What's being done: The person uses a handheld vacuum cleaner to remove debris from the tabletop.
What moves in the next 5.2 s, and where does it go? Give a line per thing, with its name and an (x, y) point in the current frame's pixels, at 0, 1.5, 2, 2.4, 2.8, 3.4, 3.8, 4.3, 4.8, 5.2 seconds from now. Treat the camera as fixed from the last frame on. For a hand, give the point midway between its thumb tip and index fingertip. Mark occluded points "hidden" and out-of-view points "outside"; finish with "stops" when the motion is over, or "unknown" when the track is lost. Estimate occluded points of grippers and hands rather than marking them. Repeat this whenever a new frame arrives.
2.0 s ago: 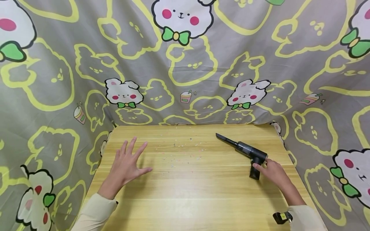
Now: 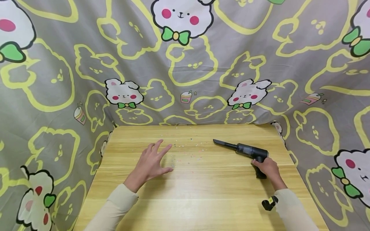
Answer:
black handheld vacuum cleaner: (249, 151) (250, 149) (249, 148) (249, 148) (247, 148) (243, 149) (241, 152) (239, 154) (238, 161) (237, 163)
left hand: (172, 158) (189, 158) (194, 156) (199, 155) (203, 153) (208, 153) (212, 154) (216, 158) (216, 162) (215, 163)
right hand: (259, 166) (259, 163) (256, 163) (255, 162) (254, 162) (250, 163) (247, 164) (245, 166) (242, 172) (241, 175)

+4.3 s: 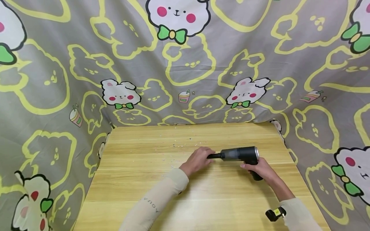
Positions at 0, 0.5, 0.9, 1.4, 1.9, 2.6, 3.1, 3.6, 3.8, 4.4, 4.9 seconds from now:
black handheld vacuum cleaner: (238, 154) (237, 161) (236, 163) (239, 166) (240, 167) (237, 171) (235, 173) (233, 174) (230, 171) (229, 169) (233, 169)
left hand: (215, 158) (215, 162) (215, 163) (217, 163) (216, 164) (211, 169) (207, 174) (205, 173) (203, 172) (203, 167) (208, 165)
right hand: (244, 166) (242, 171) (241, 175) (242, 178) (243, 180) (242, 184) (240, 187) (238, 186) (235, 183) (233, 179) (239, 180)

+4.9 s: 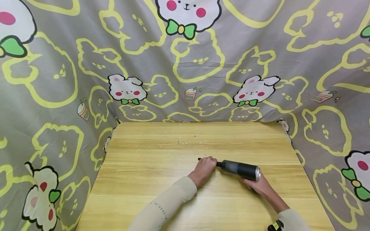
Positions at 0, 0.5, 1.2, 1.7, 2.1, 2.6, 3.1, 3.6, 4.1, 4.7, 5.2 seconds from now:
black handheld vacuum cleaner: (239, 169) (242, 170) (243, 168) (236, 165) (233, 164) (235, 165) (238, 165) (241, 165) (244, 165) (244, 164) (237, 159)
left hand: (213, 164) (217, 163) (217, 161) (211, 159) (209, 157) (211, 156) (215, 156) (218, 155) (221, 154) (222, 152) (216, 149)
right hand: (244, 180) (249, 179) (250, 177) (243, 173) (239, 171) (240, 172) (246, 175) (248, 174) (250, 174) (251, 174) (243, 169)

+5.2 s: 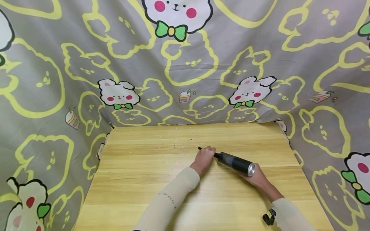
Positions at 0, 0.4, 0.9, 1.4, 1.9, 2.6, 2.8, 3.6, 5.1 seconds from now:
black handheld vacuum cleaner: (234, 162) (232, 161) (237, 162) (239, 161) (233, 156) (226, 150) (223, 148) (220, 144) (220, 142)
left hand: (212, 152) (210, 150) (216, 150) (218, 148) (212, 144) (205, 140) (204, 138) (202, 135) (203, 132)
right hand: (241, 172) (239, 171) (244, 173) (246, 172) (239, 166) (233, 157) (232, 155) (229, 152) (227, 149)

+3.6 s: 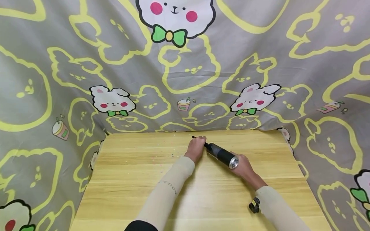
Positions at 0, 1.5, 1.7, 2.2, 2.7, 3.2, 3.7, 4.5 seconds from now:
black handheld vacuum cleaner: (221, 153) (220, 151) (218, 151) (213, 149) (208, 147) (204, 145) (198, 143) (188, 140)
left hand: (202, 142) (202, 140) (200, 140) (195, 138) (190, 138) (185, 137) (179, 137) (170, 136)
right hand: (230, 161) (228, 158) (226, 158) (221, 155) (216, 152) (212, 150) (206, 148) (197, 144)

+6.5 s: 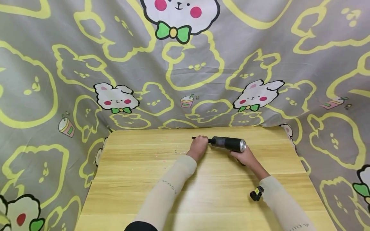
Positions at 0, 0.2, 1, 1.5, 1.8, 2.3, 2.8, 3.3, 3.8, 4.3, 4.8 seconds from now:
black handheld vacuum cleaner: (227, 143) (230, 144) (232, 149) (226, 148) (223, 147) (216, 144) (210, 142) (207, 141) (203, 139) (199, 138) (195, 138)
left hand: (204, 142) (207, 143) (207, 147) (203, 148) (200, 147) (193, 145) (188, 144) (185, 142) (181, 142) (178, 140) (174, 140)
right hand: (233, 151) (235, 155) (236, 160) (231, 159) (228, 158) (221, 154) (216, 152) (212, 150) (207, 149) (204, 148) (200, 147)

